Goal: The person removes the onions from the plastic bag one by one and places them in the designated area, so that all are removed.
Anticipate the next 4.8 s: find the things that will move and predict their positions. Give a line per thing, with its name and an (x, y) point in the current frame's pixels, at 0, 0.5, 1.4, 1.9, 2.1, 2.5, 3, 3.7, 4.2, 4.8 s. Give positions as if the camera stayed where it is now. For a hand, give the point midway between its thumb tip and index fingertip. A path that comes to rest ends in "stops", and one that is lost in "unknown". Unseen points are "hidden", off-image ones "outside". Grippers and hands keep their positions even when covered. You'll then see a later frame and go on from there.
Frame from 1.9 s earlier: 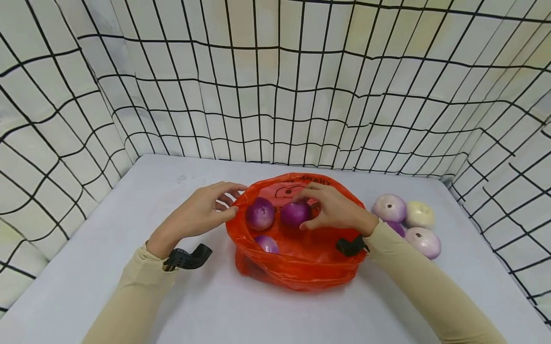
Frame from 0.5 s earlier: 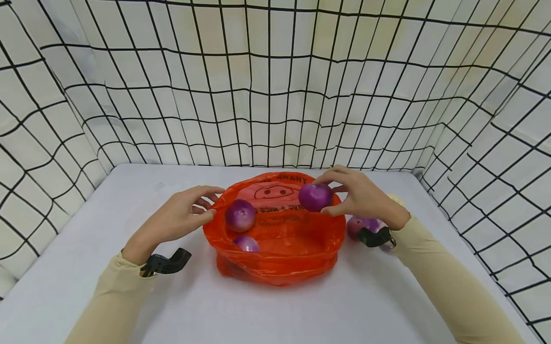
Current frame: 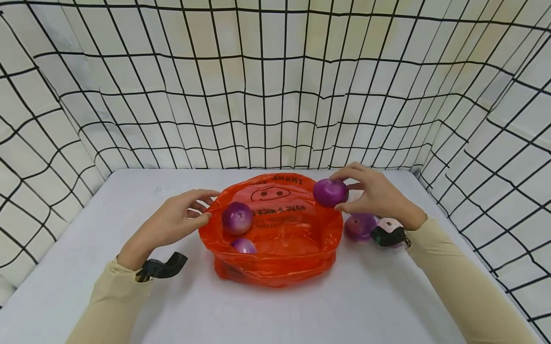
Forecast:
dark purple onion: (331, 192) (347, 191) (381, 190) (399, 192) (405, 195) (414, 198) (417, 203) (421, 208) stops
right hand: (321, 195) (337, 193) (372, 193) (389, 195) (396, 197) (403, 199) (406, 203) (410, 208) stops

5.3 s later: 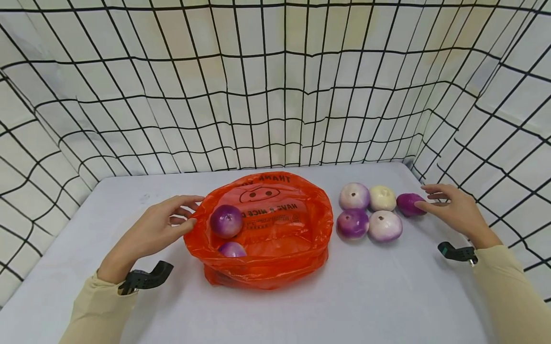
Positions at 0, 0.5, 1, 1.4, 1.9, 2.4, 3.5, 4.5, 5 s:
right hand: (405, 195) (399, 189) (373, 185) (347, 183) (313, 185) (280, 195) (232, 232) (220, 262) (218, 266)

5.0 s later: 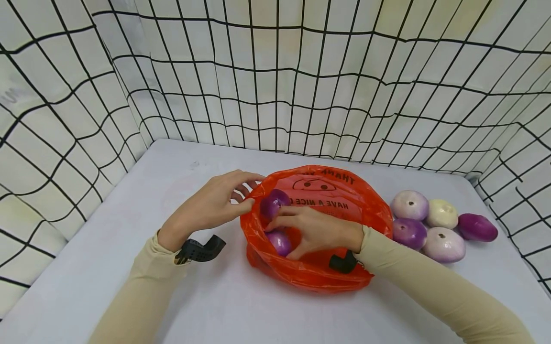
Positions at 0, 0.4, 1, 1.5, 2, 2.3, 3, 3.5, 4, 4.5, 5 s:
glossy violet onion: (277, 244) (279, 242) (284, 237) (296, 231) (311, 226) (321, 223) (344, 221) (364, 218) (383, 214) (408, 211) (439, 216)
right hand: (264, 246) (267, 243) (274, 238) (287, 232) (301, 226) (311, 222) (334, 220) (354, 218) (375, 213) (398, 212) (428, 217)

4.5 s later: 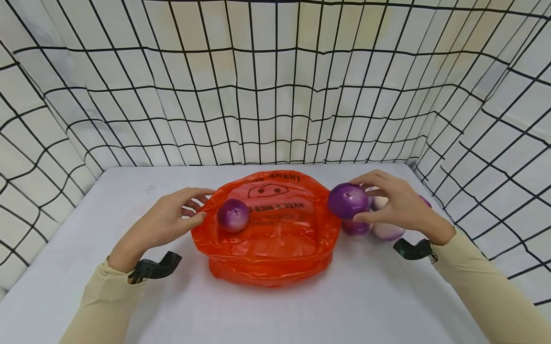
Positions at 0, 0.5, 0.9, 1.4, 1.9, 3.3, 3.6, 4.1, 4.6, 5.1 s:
glossy violet onion: (348, 201) (375, 200) (396, 202) (417, 206) (429, 214) (424, 228) (421, 227) stops
right hand: (341, 202) (367, 203) (387, 204) (408, 208) (420, 214) (414, 227) (414, 227) (416, 215) (383, 207) (339, 199)

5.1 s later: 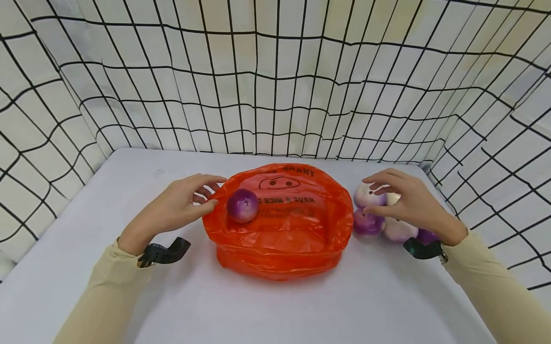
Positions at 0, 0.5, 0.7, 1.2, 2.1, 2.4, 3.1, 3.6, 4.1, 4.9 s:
right hand: (354, 198) (311, 194) (296, 193) (267, 197) (249, 203) (247, 203) (241, 206) (234, 209) (232, 210) (240, 208)

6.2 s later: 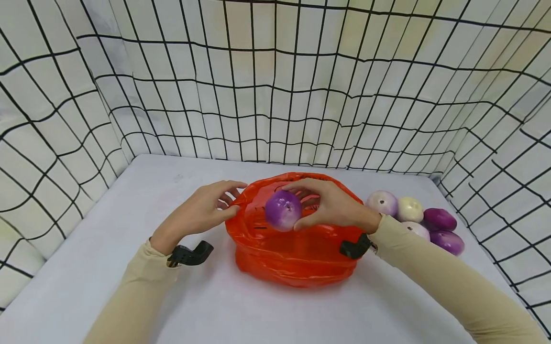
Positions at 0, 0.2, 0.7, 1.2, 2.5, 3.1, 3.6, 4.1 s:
round purple and white onion: (283, 210) (291, 206) (317, 201) (342, 203) (390, 242) (391, 260) (388, 263) (382, 264)
right hand: (277, 208) (285, 205) (311, 199) (335, 200) (382, 239) (383, 255) (380, 258) (378, 255)

